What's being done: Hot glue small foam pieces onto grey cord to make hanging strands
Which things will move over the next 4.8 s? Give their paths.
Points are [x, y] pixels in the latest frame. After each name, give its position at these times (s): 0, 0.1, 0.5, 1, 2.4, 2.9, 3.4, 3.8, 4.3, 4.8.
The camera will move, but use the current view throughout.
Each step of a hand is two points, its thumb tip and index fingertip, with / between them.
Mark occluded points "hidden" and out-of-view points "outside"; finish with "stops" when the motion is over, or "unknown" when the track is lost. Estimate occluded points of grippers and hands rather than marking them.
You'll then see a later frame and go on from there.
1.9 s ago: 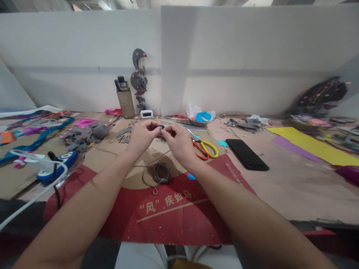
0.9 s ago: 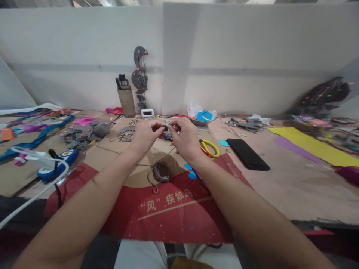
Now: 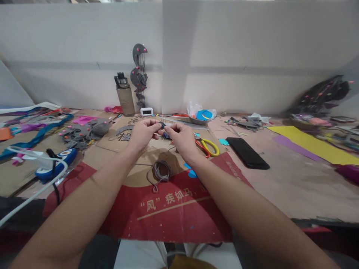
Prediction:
blue hot glue gun: [167, 136] [167, 136] [167, 136] [167, 136] [167, 136] [167, 136] [171, 124] [173, 113] [171, 120] [171, 121]
small blue-grey foam piece: [163, 126] [163, 125] [165, 126] [166, 128] [151, 115] [126, 107] [138, 110] [141, 113] [146, 114] [148, 115]
left hand: [163, 124]/[161, 125] [163, 124]/[161, 126] [165, 126]/[162, 126] [166, 127]/[165, 126] [150, 115]/[148, 115] [128, 105]/[124, 107] [138, 109]/[136, 111] [140, 112]/[140, 113] [146, 113]/[145, 117] [148, 113]/[147, 117]
right hand: [166, 126]/[166, 132] [166, 126]/[167, 133] [167, 126]/[166, 128] [169, 128]/[168, 130] [157, 134]/[154, 135] [145, 154]/[144, 155] unknown

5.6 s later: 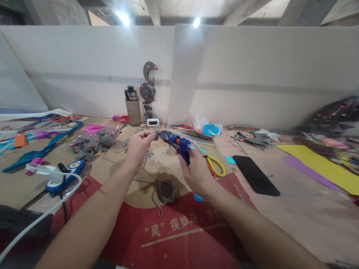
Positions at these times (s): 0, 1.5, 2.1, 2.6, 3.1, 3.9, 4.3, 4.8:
blue hot glue gun: [178, 143] [178, 144] [182, 142] [178, 152] [175, 153] [171, 154] stops
small blue-grey foam piece: [157, 134] [157, 134] [158, 137] [162, 137] [163, 138] [167, 141] stops
left hand: [157, 133]/[156, 137] [157, 134]/[156, 137] [157, 137]/[156, 139] [161, 138]/[160, 138] [161, 140]/[159, 139] [167, 141]/[166, 141] [167, 143]/[164, 144] [167, 145]/[166, 147]
right hand: [180, 155]/[178, 145] [180, 155]/[177, 146] [183, 155]/[181, 147] [184, 159]/[183, 157] [164, 142]/[170, 137] [172, 144]/[170, 144] stops

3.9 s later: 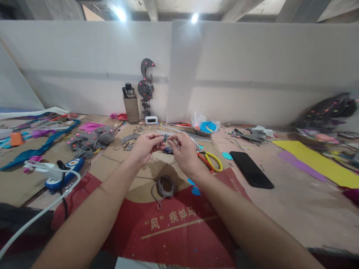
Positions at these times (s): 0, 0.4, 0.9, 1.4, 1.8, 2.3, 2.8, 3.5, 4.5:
small blue-grey foam piece: [165, 137] [165, 139] [166, 140] [166, 141] [166, 146] [167, 144] [173, 140] [167, 146] [169, 147]
left hand: [166, 138]/[164, 138] [166, 139]/[162, 140] [165, 142]/[164, 143] [164, 143]/[164, 144] [165, 147]/[165, 148] [166, 144]/[167, 144] [156, 141]/[154, 147] [149, 136]/[147, 143] [169, 144]/[171, 145]
right hand: [170, 141]/[168, 140] [169, 140]/[168, 141] [169, 141]/[169, 141] [169, 141]/[169, 139] [167, 146]/[168, 148] [170, 145]/[172, 147] [177, 141]/[178, 143] [171, 147]/[171, 148] [172, 147]/[172, 149]

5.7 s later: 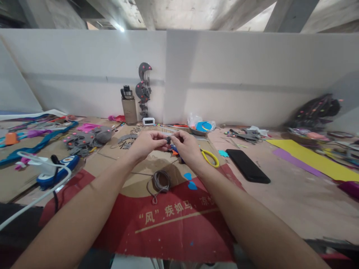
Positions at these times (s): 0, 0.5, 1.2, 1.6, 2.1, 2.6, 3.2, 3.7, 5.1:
blue hot glue gun: [173, 149] [173, 149] [173, 149] [173, 149] [172, 148] [170, 148] [176, 124] [167, 130] [167, 130]
small blue-grey foam piece: [169, 139] [168, 141] [164, 136] [166, 136] [143, 122] [122, 113] [144, 122] stops
left hand: [170, 142]/[170, 141] [166, 143]/[166, 144] [165, 135]/[162, 136] [167, 136]/[164, 136] [142, 122]/[140, 121] [122, 111]/[121, 112] [143, 122]/[141, 122] [147, 124]/[143, 126] [147, 123]/[145, 124]
right hand: [172, 137]/[172, 141] [170, 140]/[169, 142] [167, 137]/[167, 143] [169, 137]/[171, 141] [160, 145]/[156, 147] [172, 148]/[178, 150] [173, 137]/[173, 126] [167, 142]/[164, 137] [166, 142]/[165, 132]

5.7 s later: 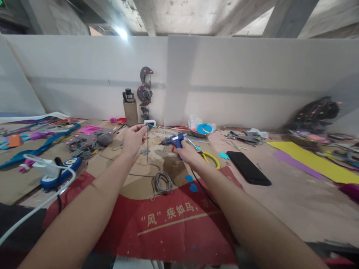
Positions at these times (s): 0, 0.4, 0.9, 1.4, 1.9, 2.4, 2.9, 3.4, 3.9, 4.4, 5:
blue hot glue gun: [174, 142] [169, 149] stops
small blue-grey foam piece: [149, 127] [161, 131] [167, 135] [165, 136] [166, 136] [167, 136] [172, 139] [167, 140] [170, 143] stops
left hand: [149, 126]/[147, 128] [159, 133]/[160, 131] [164, 136]/[165, 135] [163, 135]/[163, 136] [167, 136]/[165, 137] [169, 137]/[166, 137] [173, 140]/[172, 138] [168, 139]/[166, 139] [171, 142]/[170, 143] [170, 144]/[170, 146] [169, 143]/[167, 145]
right hand: [173, 149]/[177, 148] [170, 137]/[172, 137] [169, 138]/[168, 138] [167, 138]/[166, 139] [169, 138]/[169, 142] [169, 137]/[170, 136] [174, 138]/[173, 140] [169, 141]/[167, 140] [173, 141]/[172, 144] stops

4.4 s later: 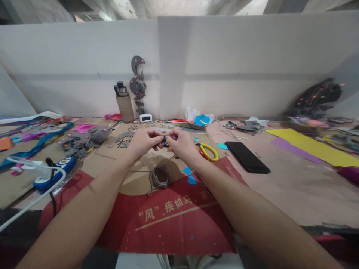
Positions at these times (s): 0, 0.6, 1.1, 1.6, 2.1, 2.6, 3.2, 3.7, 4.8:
blue hot glue gun: [169, 147] [169, 147] [169, 147] [169, 147] [168, 145] [167, 144] [174, 124] [167, 126] [166, 127]
small blue-grey foam piece: [164, 139] [164, 139] [164, 141] [155, 134] [116, 114] [129, 113] [144, 122] [145, 124] [147, 124]
left hand: [165, 138]/[165, 140] [164, 137]/[162, 139] [164, 141]/[164, 141] [152, 136]/[153, 136] [116, 115]/[115, 117] [129, 114]/[127, 116] [144, 123]/[142, 125] [146, 124]/[143, 127] [147, 124]/[143, 128]
right hand: [167, 138]/[168, 140] [166, 136]/[167, 139] [168, 139]/[167, 142] [162, 141]/[163, 144] [152, 144]/[147, 148] [170, 144]/[175, 144] [173, 138]/[174, 129] [164, 137]/[164, 130] [164, 138]/[164, 131]

